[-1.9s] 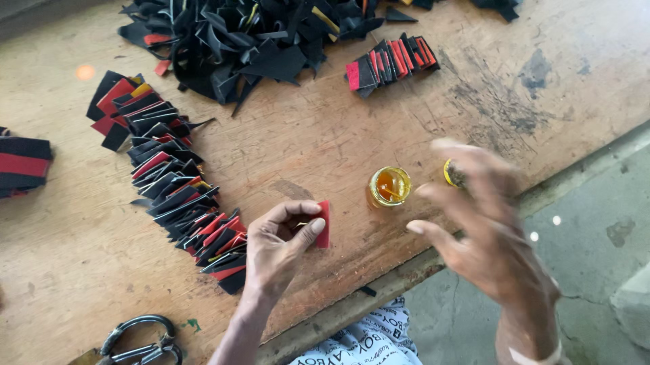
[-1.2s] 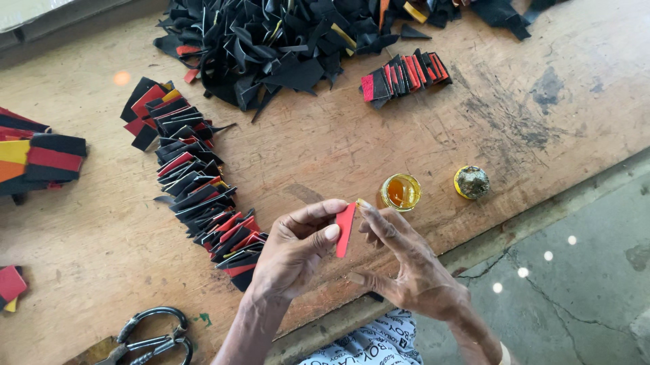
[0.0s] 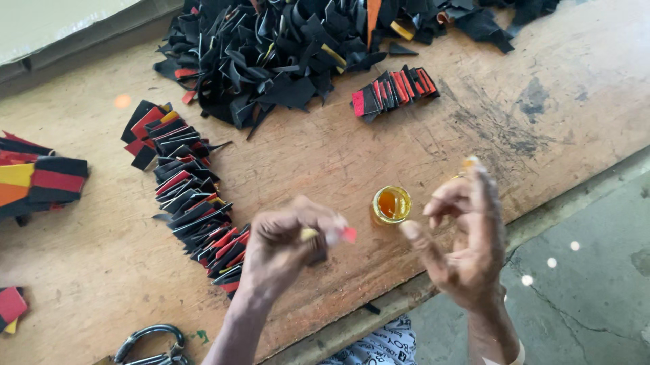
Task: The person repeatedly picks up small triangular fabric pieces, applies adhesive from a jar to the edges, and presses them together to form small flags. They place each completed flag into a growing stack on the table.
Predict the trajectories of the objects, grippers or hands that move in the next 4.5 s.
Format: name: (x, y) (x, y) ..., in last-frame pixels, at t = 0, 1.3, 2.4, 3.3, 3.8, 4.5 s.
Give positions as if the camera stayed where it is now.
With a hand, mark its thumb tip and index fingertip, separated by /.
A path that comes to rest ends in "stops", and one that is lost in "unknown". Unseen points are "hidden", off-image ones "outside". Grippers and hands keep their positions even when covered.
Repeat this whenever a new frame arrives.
red fabric piece: (347, 234) (374, 94) (369, 100) stops
yellow and black fabric piece: (313, 243) (313, 243) (332, 238) (344, 235) (355, 261) (359, 115)
left hand: (337, 239)/(337, 229) (374, 100)/(372, 90) (329, 238)/(312, 221) (337, 240)/(342, 221) (348, 264)/(353, 241) (357, 129)/(358, 115)
right hand: (416, 226)/(473, 167) (421, 225)/(437, 174) (425, 245)/(448, 204) (364, 294)/(372, 235) (365, 276)/(374, 220) (414, 208)/(441, 167)

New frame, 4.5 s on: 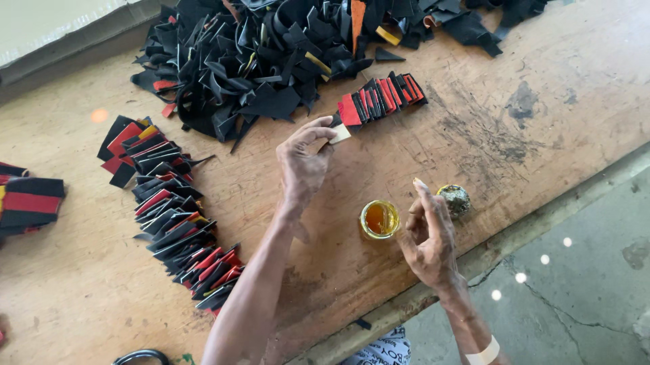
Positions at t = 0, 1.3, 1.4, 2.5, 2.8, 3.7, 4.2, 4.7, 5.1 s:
black fabric strip: hidden hidden hidden hidden (241, 348) (295, 282) (314, 278) (311, 283) (311, 288)
orange-red and black fabric piece: hidden hidden hidden (248, 322) (254, 345) (302, 266) stops
left hand: (334, 145)/(333, 131) (287, 228)/(295, 211) (241, 278)/(251, 258) (230, 345)/(231, 323) (254, 349)/(244, 339) (304, 283)/(294, 270) (309, 277)/(311, 250) (306, 278)/(309, 251) (304, 281)/(310, 250)
right hand: (394, 224)/(419, 182) (419, 245)/(436, 207) (413, 297)/(431, 263) (349, 317)/(349, 276) (358, 310)/(362, 266) (385, 267)/(383, 234) (368, 336)/(377, 271) (326, 339)/(330, 259) (327, 327)/(329, 267)

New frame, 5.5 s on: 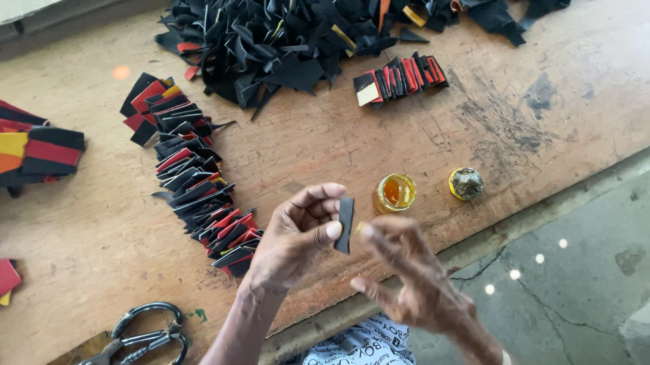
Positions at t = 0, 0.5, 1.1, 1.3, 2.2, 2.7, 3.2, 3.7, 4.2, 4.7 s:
black fabric strip: (344, 224) (355, 138) (375, 80) (373, 81) (366, 86) stops
orange-red and black fabric piece: (316, 227) (316, 227) (316, 227) (316, 227) (313, 228) (332, 225) (339, 218) (343, 213) (341, 207) (339, 147)
left hand: (334, 227)/(339, 192) (339, 154)/(349, 139) (370, 88)/(367, 74) (368, 91)/(365, 75) (314, 236)/(309, 209) (332, 221)/(323, 205) (331, 221)/(334, 197) (334, 220)/(339, 192) (332, 213)/(336, 185) (343, 165)/(340, 156)
right hand: (353, 288)/(358, 236) (436, 204)/(473, 168) (418, 203)/(446, 163) (416, 203)/(443, 163) (398, 235)/(402, 195) (389, 229)/(393, 187) (416, 248)/(435, 203) (356, 284)/(360, 233) (351, 299)/(339, 265) (434, 198)/(468, 157)

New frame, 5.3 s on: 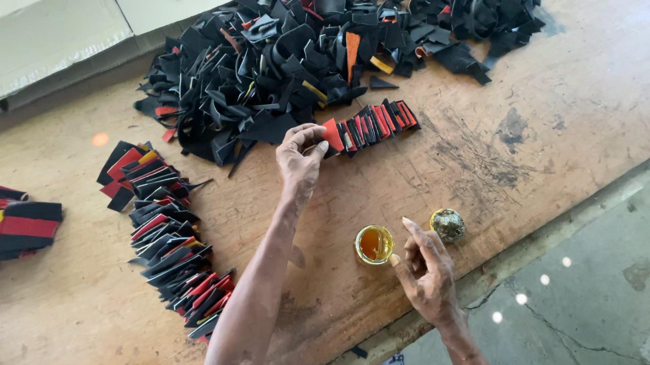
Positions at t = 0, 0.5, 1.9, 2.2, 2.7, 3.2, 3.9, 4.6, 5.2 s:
narrow black fabric strip: hidden hidden hidden hidden hidden (293, 303) (305, 292) (311, 283) (312, 285)
red and black rectangular fabric piece: hidden hidden hidden hidden (223, 339) (291, 310) (287, 286) stops
left hand: (326, 142)/(323, 130) (331, 143)/(329, 129) (205, 357)/(188, 336) outside/(193, 344) outside/(194, 356) (286, 326)/(276, 303) (297, 302)/(292, 298) (293, 302)/(299, 283) (292, 304)/(300, 283)
right hand: (393, 258)/(406, 220) (390, 256)/(405, 216) (255, 356)/(252, 295) (252, 351)/(249, 292) (257, 350)/(251, 293) (362, 306)/(356, 262) (380, 298)/(374, 264) (318, 363)/(324, 275) (313, 347)/(314, 288)

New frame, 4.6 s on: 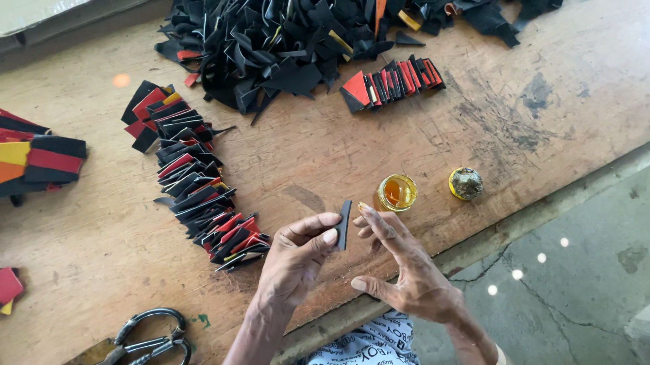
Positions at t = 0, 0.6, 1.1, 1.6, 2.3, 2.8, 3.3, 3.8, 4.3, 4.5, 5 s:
narrow black fabric strip: (343, 224) (345, 225) (349, 236) (346, 157) (360, 90) stops
red and black rectangular fabric piece: (313, 233) (313, 233) (313, 233) (313, 233) (313, 233) (313, 233) (316, 234) (335, 225) (345, 223) (345, 222) (338, 213)
left hand: (330, 235)/(335, 220) (330, 236)/(336, 220) (333, 247)/(342, 224) (343, 162)/(344, 152) (363, 85)/(359, 73) (363, 113)/(362, 94) (311, 247)/(315, 216) (335, 229)/(335, 219) (337, 227)/(339, 208) (336, 227)/(338, 207) (331, 219)/(332, 200)
right hand: (354, 288)/(366, 207) (350, 273)/(360, 214) (352, 275)/(355, 223) (427, 206)/(456, 170) (421, 205)/(440, 172) (420, 210)/(440, 169) (399, 230)/(400, 186) (435, 237)/(447, 193) (359, 286)/(372, 209) (359, 282)/(368, 210) (350, 300)/(344, 247)

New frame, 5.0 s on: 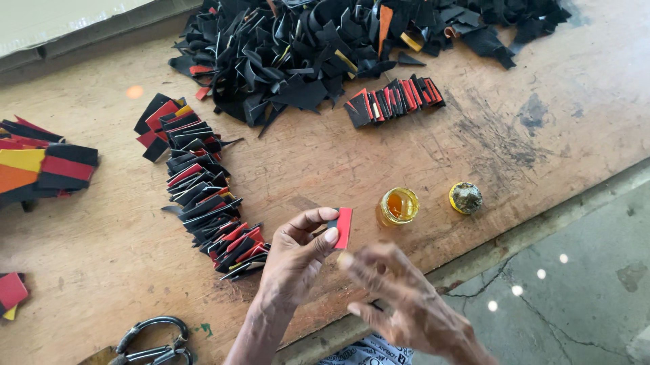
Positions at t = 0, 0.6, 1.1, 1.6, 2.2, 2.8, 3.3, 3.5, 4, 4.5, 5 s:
red and black rectangular fabric piece: (339, 228) (336, 200) (350, 115) stops
black fabric piece with pale edge: hidden hidden hidden hidden hidden hidden (249, 289) (250, 297) (319, 249) (327, 245) (344, 249)
left hand: (333, 234)/(333, 216) (342, 218)/(338, 211) (357, 122)/(351, 112) (359, 114)/(357, 101) (296, 215)/(295, 201) (237, 294)/(224, 282) (236, 305)/(234, 288) (248, 311)/(242, 294) (327, 270)/(320, 241) (331, 264)/(321, 238) (343, 258)/(340, 242)
right hand: (351, 315)/(345, 262) (437, 217)/(471, 179) (411, 226)/(426, 190) (413, 223)/(430, 186) (407, 257)/(433, 218) (272, 290)/(273, 234) (270, 297)/(270, 235) (273, 304)/(274, 235) (406, 258)/(404, 212) (406, 243)/(403, 210) (457, 262)/(503, 227)

